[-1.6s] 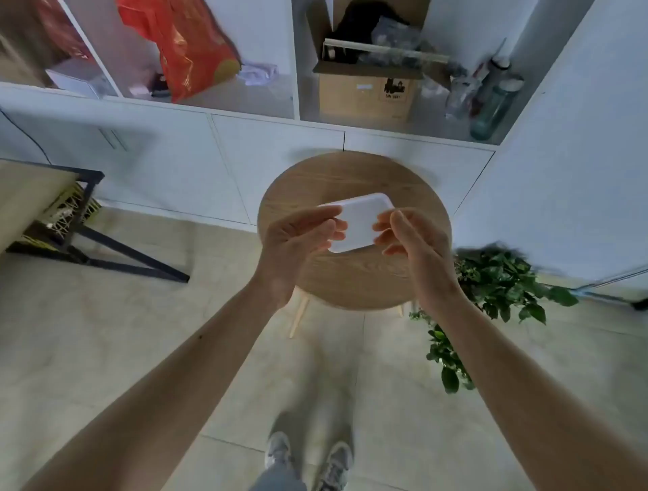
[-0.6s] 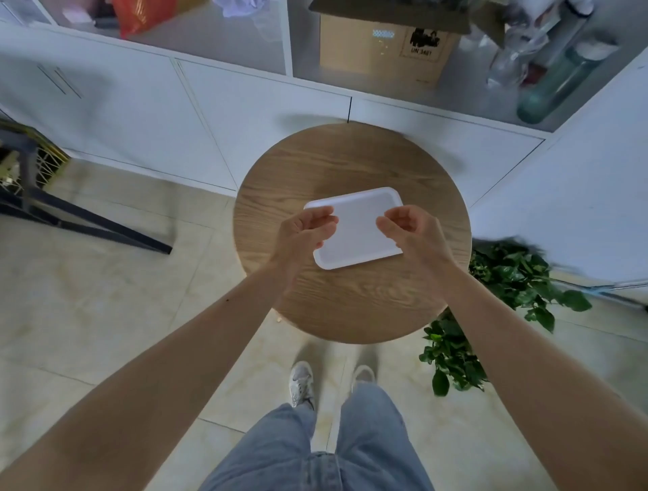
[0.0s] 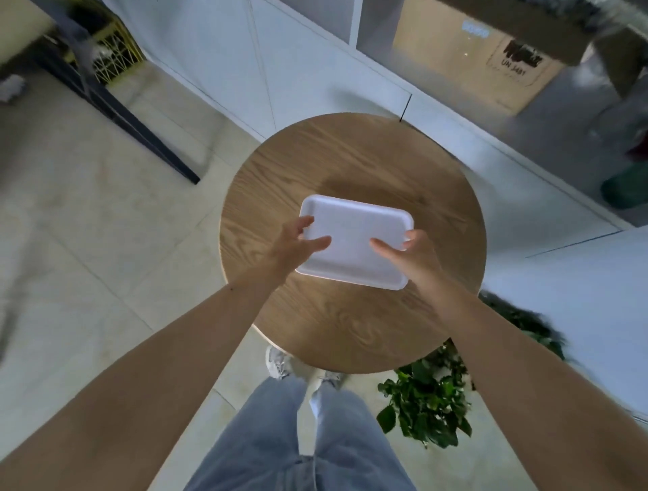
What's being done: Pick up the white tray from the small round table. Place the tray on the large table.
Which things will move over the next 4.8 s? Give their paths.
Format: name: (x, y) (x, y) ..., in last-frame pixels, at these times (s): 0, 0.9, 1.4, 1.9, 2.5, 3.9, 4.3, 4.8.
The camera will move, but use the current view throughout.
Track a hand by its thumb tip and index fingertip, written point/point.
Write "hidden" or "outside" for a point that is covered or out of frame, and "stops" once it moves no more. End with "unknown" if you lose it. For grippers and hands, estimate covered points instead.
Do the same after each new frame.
white rectangular tray: (354, 242) (355, 241) (324, 220) (222, 218) (47, 214) outside outside outside
left hand: (331, 238)/(312, 217) (330, 247)/(303, 233) (273, 242)/(257, 223) (179, 270)/(139, 230) outside outside outside outside
right hand: (368, 240)/(406, 234) (367, 246)/(399, 254) (367, 220)/(384, 208) (280, 213)/(282, 187) (120, 209)/(119, 168) outside outside outside

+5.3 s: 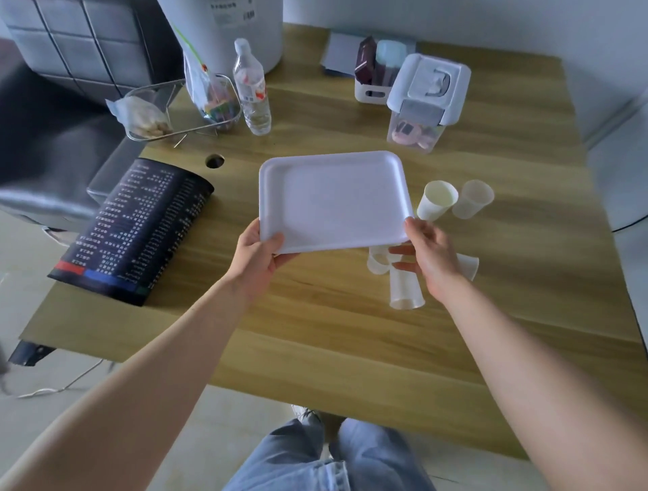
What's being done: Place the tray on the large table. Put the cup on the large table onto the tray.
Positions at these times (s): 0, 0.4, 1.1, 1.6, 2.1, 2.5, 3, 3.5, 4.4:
white rectangular tray: (335, 201) (311, 178) (302, 175) (342, 192) (346, 195) (356, 189) (358, 191) (379, 194) (395, 190)
white paper cup: (371, 222) (371, 222) (381, 204) (325, 168) (318, 182) (327, 175) (331, 176) (350, 178) (365, 173)
white paper cup: (436, 200) (436, 200) (436, 200) (436, 200) (436, 200) (437, 200) (436, 186) (391, 171) (401, 174)
left hand: (283, 239)/(288, 219) (276, 215)/(274, 196) (279, 207)/(274, 189) (315, 225)/(310, 208) (317, 225)/(313, 209) (329, 217)/(325, 202) (331, 217)/(328, 202) (345, 220)/(345, 204) (363, 213)/(362, 198)
right hand: (407, 218)/(402, 224) (389, 209)/(396, 225) (401, 197)/(403, 212) (348, 162)/(347, 177) (356, 152)/(359, 180) (446, 188)/(440, 204) (443, 190)/(435, 197) (401, 167)/(395, 184) (484, 200)/(470, 210)

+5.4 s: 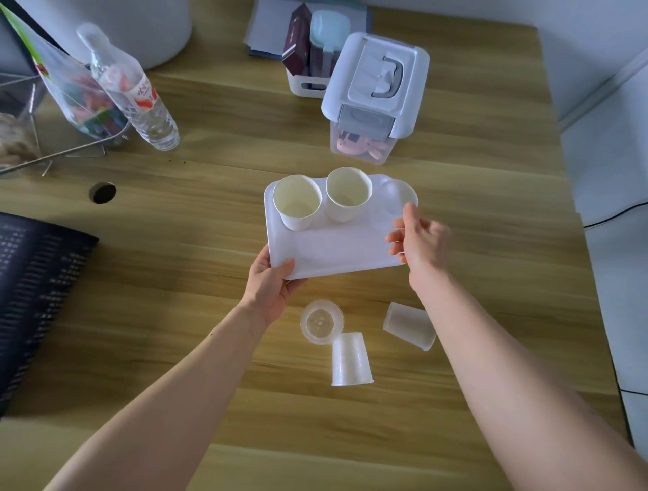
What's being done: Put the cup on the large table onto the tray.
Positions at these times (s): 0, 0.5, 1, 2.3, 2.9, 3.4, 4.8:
white rectangular tray: (337, 227) (313, 228) (305, 234) (321, 238) (312, 247) (319, 255) (332, 246)
white paper cup: (297, 201) (272, 205) (267, 210) (283, 209) (274, 219) (278, 226) (294, 218)
white paper cup: (347, 193) (319, 195) (311, 200) (330, 202) (321, 214) (329, 222) (343, 214)
clear plastic cup: (394, 199) (367, 200) (358, 204) (377, 206) (367, 215) (384, 220) (389, 215)
clear plastic cup: (322, 322) (321, 321) (329, 274) (306, 246) (296, 255) (302, 266) (310, 256)
clear plastic cup: (351, 359) (351, 359) (351, 359) (351, 359) (343, 334) (350, 260) (367, 248)
left hand: (296, 264)/(295, 240) (278, 268)/(273, 245) (269, 272)/(266, 249) (286, 286)/(286, 249) (277, 297)/(276, 260) (281, 309)/(281, 268) (295, 295)/(295, 259)
right hand: (410, 205)/(396, 228) (326, 312)/(336, 313) (347, 264)/(352, 272) (348, 399)/(343, 319) (352, 357)/(353, 314) (357, 260)/(360, 275) (396, 303)/(407, 297)

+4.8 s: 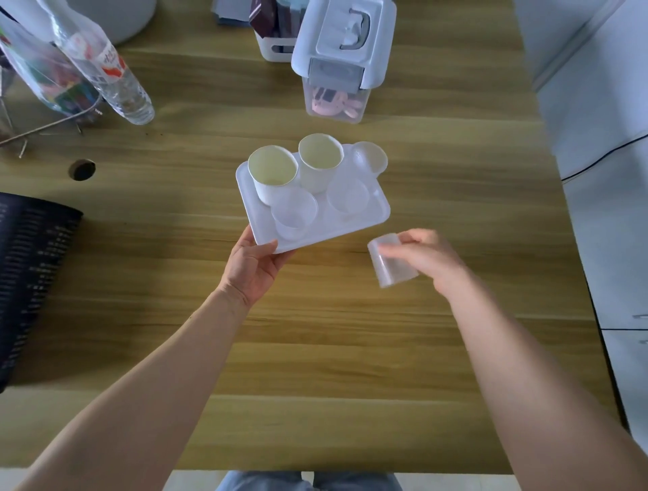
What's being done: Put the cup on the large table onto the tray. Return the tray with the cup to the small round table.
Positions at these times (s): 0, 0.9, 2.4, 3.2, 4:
white rectangular tray: (313, 197) (319, 198) (323, 196) (353, 213) (496, 379)
white paper cup: (273, 172) (271, 173) (272, 166) (305, 166) (482, 295)
white paper cup: (319, 160) (323, 160) (326, 156) (367, 170) (557, 354)
clear plastic cup: (366, 163) (375, 161) (380, 158) (426, 187) (622, 434)
clear plastic cup: (294, 213) (290, 216) (289, 209) (310, 217) (443, 343)
clear plastic cup: (347, 197) (347, 204) (347, 201) (375, 227) (520, 423)
clear plastic cup: (393, 259) (393, 197) (393, 196) (431, 232) (593, 489)
left hand: (281, 247)/(279, 214) (279, 251)/(279, 216) (277, 247)/(279, 215) (287, 252)/(297, 216) (394, 367)/(425, 332)
right hand: (378, 244)/(389, 241) (385, 197)/(389, 217) (400, 218)/(394, 220) (426, 264)/(418, 260) outside/(537, 477)

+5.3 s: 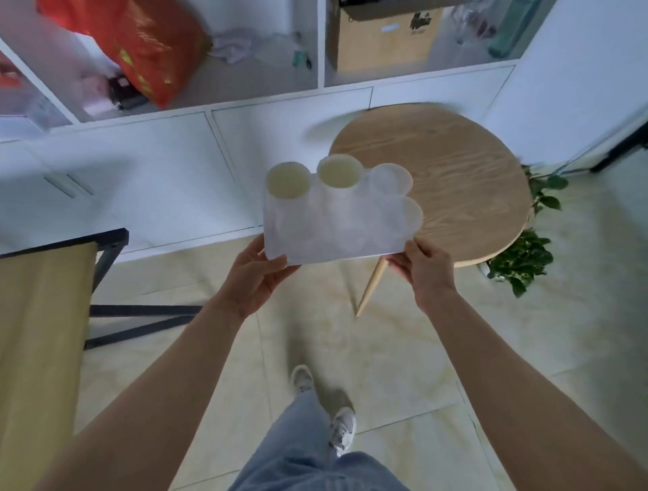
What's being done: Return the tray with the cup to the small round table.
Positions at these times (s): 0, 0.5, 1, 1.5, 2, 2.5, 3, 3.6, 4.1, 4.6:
white rectangular tray: (337, 218) (418, 178) (464, 168) (463, 166) (445, 165) (438, 167) (441, 166) (433, 161) (421, 143) (414, 133)
white paper cup: (289, 186) (382, 145) (433, 136) (436, 142) (420, 145) (412, 151) (414, 149) (407, 148) (396, 131) (390, 120)
white paper cup: (339, 179) (428, 146) (475, 139) (471, 141) (451, 145) (441, 149) (444, 147) (435, 142) (422, 124) (415, 113)
clear plastic cup: (388, 184) (473, 156) (514, 151) (504, 148) (481, 152) (472, 153) (474, 152) (464, 143) (448, 123) (441, 112)
clear plastic cup: (301, 229) (383, 181) (431, 169) (438, 171) (423, 171) (417, 174) (421, 173) (416, 171) (405, 154) (399, 143)
clear plastic cup: (354, 223) (432, 187) (475, 175) (475, 174) (455, 174) (449, 176) (451, 174) (447, 169) (433, 149) (425, 137)
clear plastic cup: (400, 218) (475, 191) (515, 181) (509, 173) (484, 174) (476, 174) (479, 173) (472, 164) (457, 142) (449, 131)
left hand: (288, 262)/(286, 233) (367, 207)/(368, 184) (419, 189)/(414, 172) (431, 191)/(421, 175) (414, 187)/(406, 170) (409, 191)/(400, 175) (408, 185)/(408, 172) (404, 188)/(399, 188) (395, 171)/(392, 170) (388, 159)/(384, 159)
right hand: (403, 244)/(396, 240) (474, 215)/(468, 209) (513, 202)/(509, 198) (512, 192)/(509, 188) (488, 191)/(484, 189) (482, 187)/(478, 187) (482, 188)/(479, 188) (476, 176)/(477, 176) (461, 156)/(463, 155) (453, 145)/(456, 145)

